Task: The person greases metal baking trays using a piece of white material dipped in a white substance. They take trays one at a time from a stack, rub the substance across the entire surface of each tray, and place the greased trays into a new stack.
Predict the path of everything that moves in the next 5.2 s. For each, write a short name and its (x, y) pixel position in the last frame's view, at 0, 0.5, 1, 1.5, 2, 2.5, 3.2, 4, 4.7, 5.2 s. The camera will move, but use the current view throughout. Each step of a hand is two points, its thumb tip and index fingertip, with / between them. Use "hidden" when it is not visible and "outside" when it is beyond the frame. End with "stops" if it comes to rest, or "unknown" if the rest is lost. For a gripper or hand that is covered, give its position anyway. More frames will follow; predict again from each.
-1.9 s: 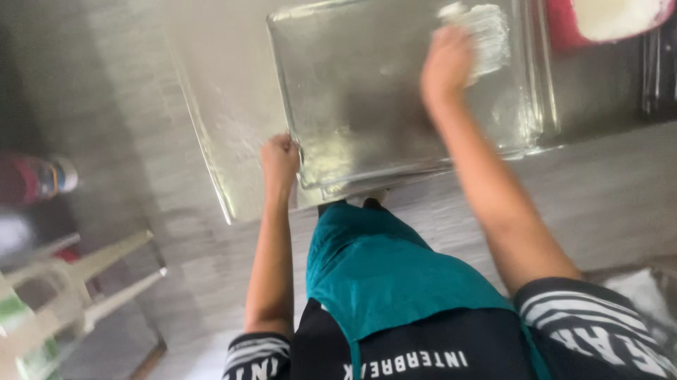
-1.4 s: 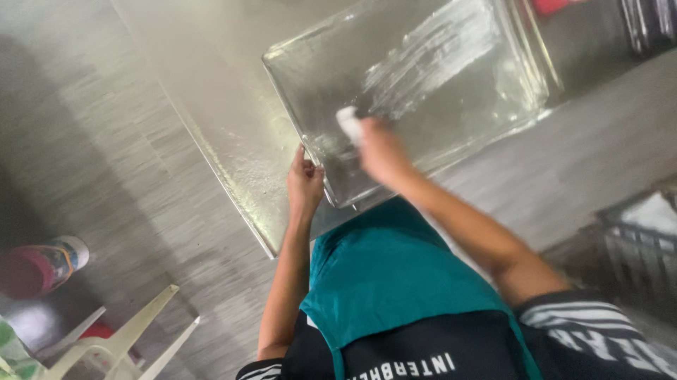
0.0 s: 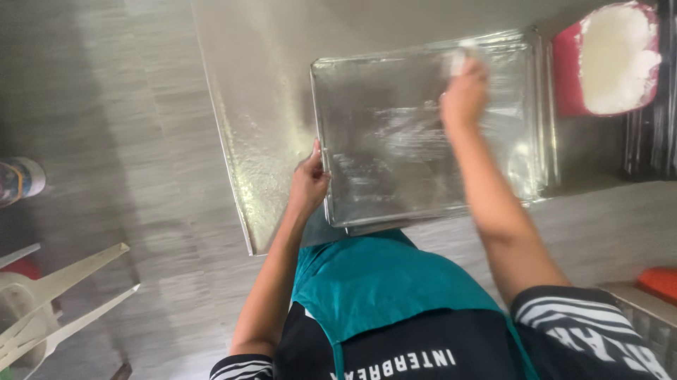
white grease-coated applicator: (457, 65) (330, 120) (352, 192) (332, 74) (433, 157) (366, 154) (447, 61) (520, 118) (519, 126) (527, 129)
left hand: (324, 173)/(322, 141) (328, 167)/(321, 135) (325, 164)/(318, 133) (327, 167)/(321, 141) (327, 168)/(320, 138) (331, 170)/(325, 148) (328, 177)/(324, 147) (324, 169)/(322, 148) (323, 168)/(317, 159) (337, 157)/(325, 139)
right hand: (461, 80)/(469, 65) (349, 136)/(344, 126) (366, 196)/(360, 186) (354, 82)/(348, 69) (436, 176)/(441, 157) (373, 173)/(377, 165) (452, 75)/(459, 69) (511, 131)/(534, 117) (514, 140)/(534, 131) (522, 136)/(543, 131)

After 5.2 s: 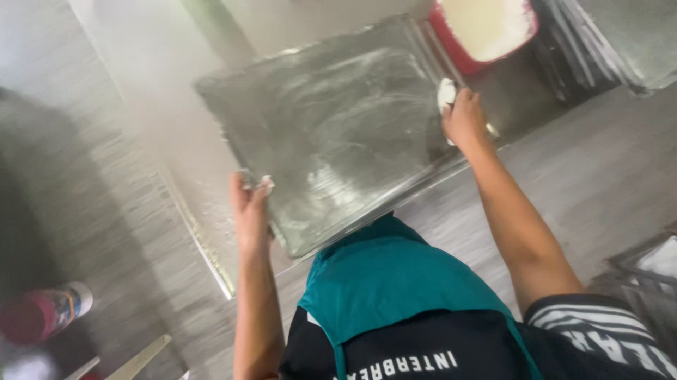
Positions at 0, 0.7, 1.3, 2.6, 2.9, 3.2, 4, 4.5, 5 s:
white grease-coated applicator: (446, 99) outside (500, 12) (390, 81) (296, 157) (417, 60) (305, 134) (331, 199) (416, 109)
metal baking tray: (338, 132) (571, 12) outside hidden hidden hidden hidden hidden hidden
metal baking tray: hidden (345, 129) (345, 129) (388, 132) (387, 130) (381, 131) (388, 139) (377, 140) (371, 151)
left hand: (267, 185)/(255, 174) (479, 41)/(460, 39) (438, 80)/(434, 60) (310, 188)/(304, 178) (310, 188)/(307, 176) (312, 196)/(294, 170) (309, 192)/(298, 170) (301, 187)/(291, 168) (301, 189)/(290, 169)
right hand: (445, 108)/(462, 96) outside (509, 7)/outside (394, 94)/(405, 79) (311, 166)/(312, 151) (419, 76)/(431, 44) (314, 152)/(305, 135) (343, 207)/(343, 196) (415, 138)/(424, 126)

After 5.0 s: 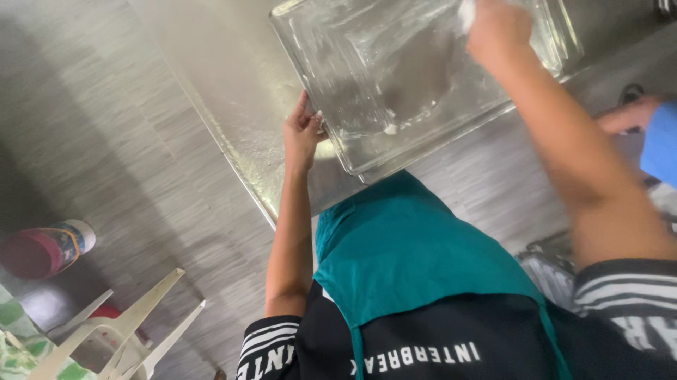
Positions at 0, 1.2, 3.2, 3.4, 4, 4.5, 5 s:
white grease-coated applicator: (468, 15) (372, 77) (410, 10) (354, 85) outside (422, 62) outside
metal baking tray: (410, 69) (428, 55) (418, 52) (414, 50) (424, 45) (420, 37) (437, 43)
left hand: (320, 114)/(306, 89) (317, 110)/(304, 85) (318, 105)/(304, 81) (317, 102)/(300, 77) (320, 105)/(306, 78) (318, 104)/(300, 75) (326, 107)/(310, 77)
right hand: (460, 55)/(473, 40) (398, 77)/(381, 67) (411, 31)/(417, 17) (376, 99)/(371, 76) outside (435, 79)/(436, 57) outside

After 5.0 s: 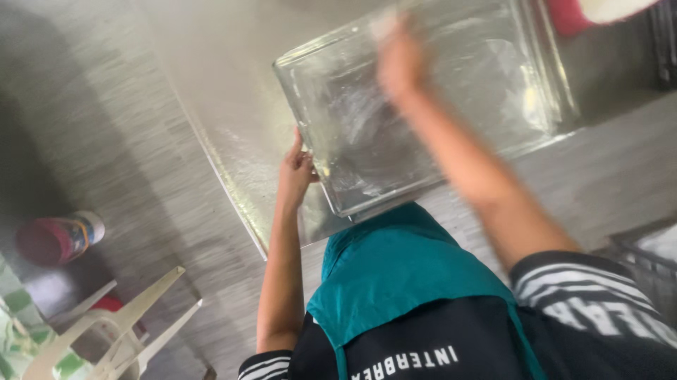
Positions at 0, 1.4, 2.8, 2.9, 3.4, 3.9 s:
white grease-coated applicator: (385, 27) (563, 22) outside (449, 36) (566, 9) (390, 65)
metal baking tray: (415, 103) outside hidden hidden hidden hidden
metal baking tray: hidden (453, 72) (477, 64) (480, 55) (473, 65) (480, 67)
left hand: (310, 157)/(296, 129) outside (376, 128)/(365, 111) (378, 125)/(368, 110) (376, 133)/(360, 109) (376, 135)/(359, 109)
right hand: (392, 49)/(402, 24) (573, 19)/(583, 1) (512, 11)/outside (442, 57)/(453, 42) (563, 24)/(577, 6) (406, 79)/(410, 62)

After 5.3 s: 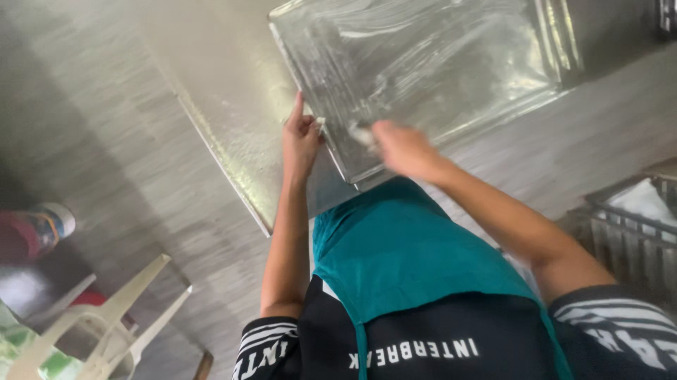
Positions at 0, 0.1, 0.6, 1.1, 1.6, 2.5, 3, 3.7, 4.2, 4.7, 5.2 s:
white grease-coated applicator: (364, 135) (413, 104) (380, 87) outside (372, 108) (647, 102) (586, 71) outside outside (406, 49) (519, 35)
metal baking tray: (413, 69) (414, 69) (417, 63) (420, 65) (419, 53) outside outside outside hidden hidden hidden
metal baking tray: hidden hidden hidden hidden hidden (554, 20) (554, 20) (554, 20) (514, 18) (485, 46) (477, 54)
left hand: (317, 124)/(299, 92) (317, 124)/(297, 93) (318, 123)/(301, 91) (317, 125)/(301, 93) (316, 117)/(299, 92) outside outside (372, 131)/(353, 108) (373, 128)/(358, 106) (383, 121)/(363, 102) (383, 62)/(380, 16)
right hand: (384, 146)/(383, 136) (426, 118)/(432, 108) (394, 107)/(397, 93) outside (379, 117)/(375, 104) (650, 106)/(661, 98) (606, 45)/(628, 25) outside outside (419, 61)/(424, 52) (521, 41)/(530, 15)

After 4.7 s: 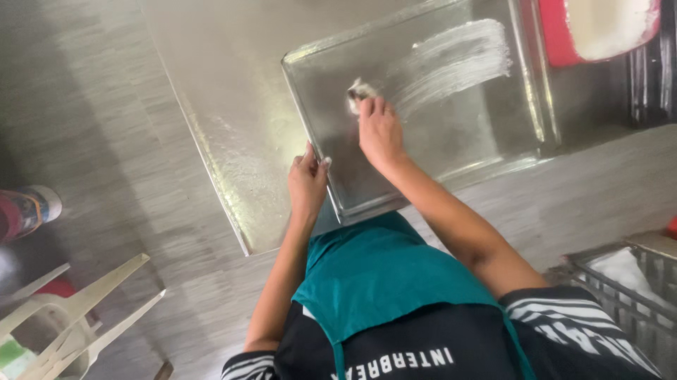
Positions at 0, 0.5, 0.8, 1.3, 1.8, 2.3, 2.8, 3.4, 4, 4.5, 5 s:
white grease-coated applicator: (360, 97) (457, 100) (419, 93) (312, 148) (273, 64) (336, 188) (463, 52) (386, 66) (316, 188) (445, 108) (368, 162)
metal baking tray: (410, 108) (405, 114) (405, 114) (376, 95) (377, 104) (383, 123) (410, 145) (408, 140) (398, 144) (391, 131) (396, 121)
left hand: (327, 160)/(311, 140) (338, 106)/(330, 67) (332, 130)/(316, 86) (303, 178)/(295, 159) (301, 163)/(290, 144) (300, 156)/(289, 137) (301, 158)/(289, 161) (292, 152)/(287, 160) (278, 140)/(275, 134) (280, 112)/(278, 106) (280, 108)/(275, 102)
right hand: (371, 110)/(376, 102) (458, 106)/(468, 84) (420, 103)/(424, 83) (335, 145)/(329, 138) (296, 64)/(289, 58) (352, 193)/(346, 183) (467, 62)/(470, 56) (391, 93)/(400, 70) (333, 198)/(333, 183) (442, 113)/(452, 115) (375, 180)/(379, 166)

